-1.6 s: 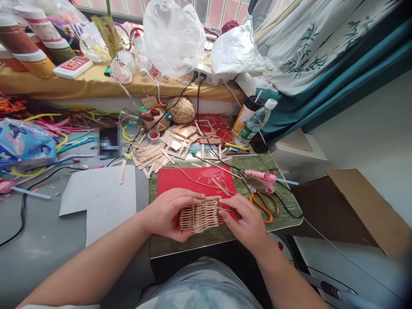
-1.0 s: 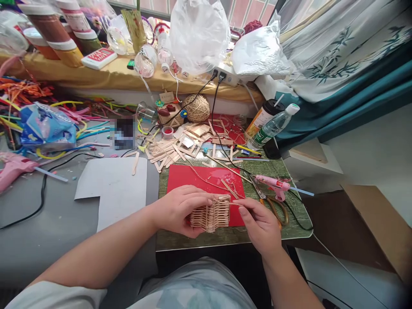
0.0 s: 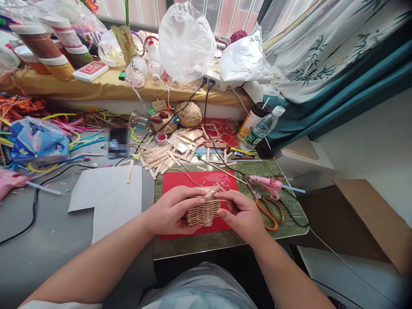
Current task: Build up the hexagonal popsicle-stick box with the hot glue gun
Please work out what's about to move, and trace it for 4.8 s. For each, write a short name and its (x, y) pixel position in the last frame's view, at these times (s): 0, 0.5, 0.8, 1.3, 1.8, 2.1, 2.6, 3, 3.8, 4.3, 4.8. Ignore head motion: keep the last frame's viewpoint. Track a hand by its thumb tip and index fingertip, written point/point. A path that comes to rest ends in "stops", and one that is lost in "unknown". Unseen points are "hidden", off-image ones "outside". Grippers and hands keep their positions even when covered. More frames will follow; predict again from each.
hexagonal popsicle-stick box: (204, 209) (205, 208) (203, 208) (201, 207) (201, 210) (200, 209) (199, 209) (200, 209) (202, 207) (199, 203) (201, 220)
piece of jute twine: (216, 197) (213, 196) (210, 195) (220, 197) (209, 195) (208, 194) (207, 195) (210, 195) (215, 194) (221, 192) (223, 207)
left hand: (199, 225)/(207, 201) (200, 230)/(212, 199) (196, 202)/(205, 197) (189, 199)/(199, 194) (195, 201)/(202, 196) (199, 206)/(201, 202) (192, 196)/(191, 197) (193, 197)/(194, 197) (183, 234)/(204, 191) (190, 224)/(195, 187) (197, 244)/(210, 205)
right hand: (216, 209)/(215, 198) (215, 201)/(213, 195) (215, 199)/(212, 195) (227, 198)/(225, 198) (216, 198)/(213, 199) (215, 197)/(212, 197) (219, 197)/(216, 196) (224, 195)/(222, 196) (207, 222)/(213, 191) (227, 211)/(222, 190) (231, 202)/(231, 212)

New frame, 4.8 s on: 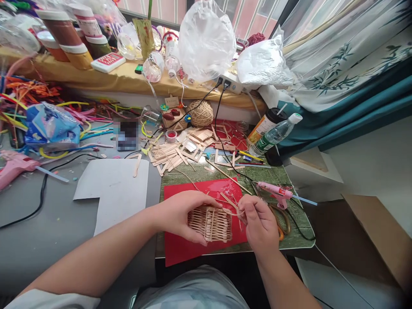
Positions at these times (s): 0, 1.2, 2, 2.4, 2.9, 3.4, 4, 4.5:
piece of jute twine: (234, 212) (227, 230) (227, 229) (229, 211) (225, 213) (222, 228) (221, 220) (221, 221)
left hand: (205, 248)/(221, 209) (213, 248)/(227, 205) (209, 237)/(226, 201) (215, 225)/(226, 202) (214, 226)/(229, 209) (214, 232)/(219, 200) (217, 227)/(212, 193) (215, 218)/(210, 193)
right hand: (243, 208)/(241, 219) (218, 231)/(219, 232) (218, 227)/(219, 232) (230, 216)/(223, 215) (224, 217)/(219, 216) (221, 226)/(217, 225) (221, 219)/(216, 218) (222, 221)/(216, 221)

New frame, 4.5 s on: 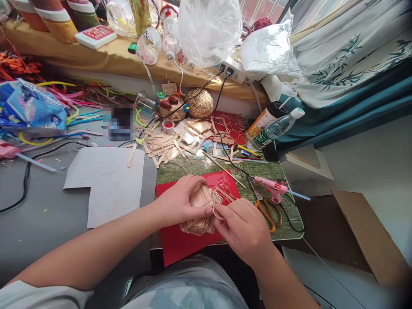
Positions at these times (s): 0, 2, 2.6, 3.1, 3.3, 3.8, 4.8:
hexagonal popsicle-stick box: (201, 211) hidden (202, 182) (200, 180) (202, 179) (201, 179) (204, 180)
orange-handled scissors: (261, 204) hidden (260, 207) (247, 205) (234, 204) (225, 203) (221, 204)
piece of jute twine: (217, 214) (255, 213) (244, 212) stops
right hand: (219, 214)/(213, 214) (254, 185)/(250, 181) (269, 224)/(266, 213) (242, 213)/(245, 202) (230, 217)/(235, 204) (222, 220)/(230, 202) (215, 219)/(225, 207)

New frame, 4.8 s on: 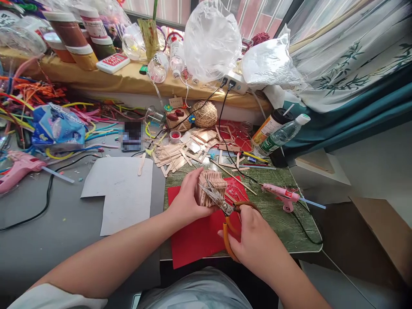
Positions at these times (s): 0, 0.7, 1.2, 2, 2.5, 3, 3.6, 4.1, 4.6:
hexagonal popsicle-stick box: (212, 189) (211, 188) (210, 188) (203, 185) (201, 185) (199, 185) (207, 222) (206, 223) (214, 223)
orange-handled scissors: (230, 213) (223, 212) (223, 211) (262, 207) (264, 207) (267, 209) stops
piece of jute twine: (255, 223) (255, 223) (255, 223) (255, 223) (255, 223) (252, 222) (253, 216) (218, 217) (222, 205)
left hand: (215, 208)/(204, 169) (212, 207)/(203, 169) (213, 206)/(203, 169) (200, 187)/(202, 164) unknown
right hand: (224, 229)/(234, 216) (216, 226)/(229, 222) (221, 224)/(231, 221) (260, 216)/(266, 214) (267, 216)/(269, 211) (235, 189)/(231, 186) (266, 186)/(264, 185) (219, 219)/(216, 221) (231, 210)/(224, 208)

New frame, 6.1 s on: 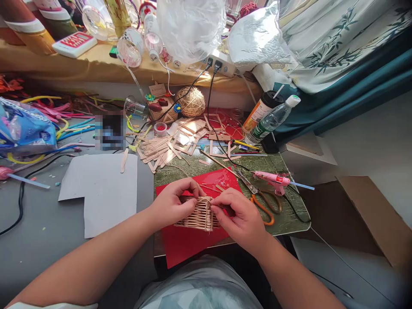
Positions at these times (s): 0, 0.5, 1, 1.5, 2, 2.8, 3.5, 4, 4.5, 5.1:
hexagonal popsicle-stick box: (196, 214) (199, 214) (198, 215) (200, 214) (200, 215) (202, 214) (203, 215) (206, 213) (207, 206) (207, 200)
piece of jute twine: (207, 200) (206, 198) (205, 199) (207, 199) (207, 199) (208, 201) (209, 199) (213, 199) (217, 193) (226, 191)
left hand: (194, 203)/(195, 200) (194, 191)/(194, 196) (195, 201)/(195, 202) (189, 203)/(190, 204) (187, 203)/(190, 204) (188, 203)/(190, 205) (189, 205)/(190, 207) (192, 223)/(201, 208) (192, 214)/(202, 198) (194, 209)/(192, 184)
right hand: (216, 208)/(212, 207) (220, 205)/(217, 206) (214, 205)/(206, 203) (222, 205)/(216, 204) (226, 206)/(220, 204) (224, 206)/(220, 205) (223, 205)/(221, 204) (225, 203)/(222, 204) (226, 197)/(223, 198) (241, 201)/(237, 199)

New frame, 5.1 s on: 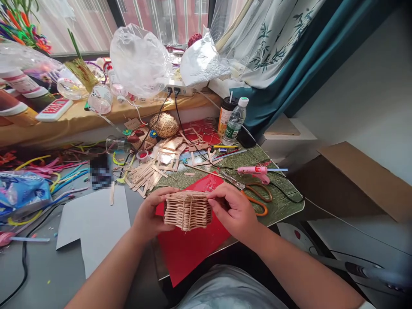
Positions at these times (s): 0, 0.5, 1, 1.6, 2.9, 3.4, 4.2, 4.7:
piece of jute twine: (203, 197) (209, 202) (213, 199) (213, 198) (213, 198) (211, 196) (211, 196) (202, 197)
left hand: (179, 221)/(169, 200) (180, 225)/(168, 204) (183, 218)/(174, 198) (181, 225)/(169, 203) (177, 228)/(164, 209) (171, 221)/(160, 207) (173, 229)/(158, 203) unknown
right hand: (212, 202)/(208, 201) (218, 203)/(215, 203) (225, 204)/(220, 204) (223, 201)/(219, 200) (219, 199)/(218, 200) (214, 198)/(214, 199) (214, 197)/(213, 200) (205, 199)/(203, 199)

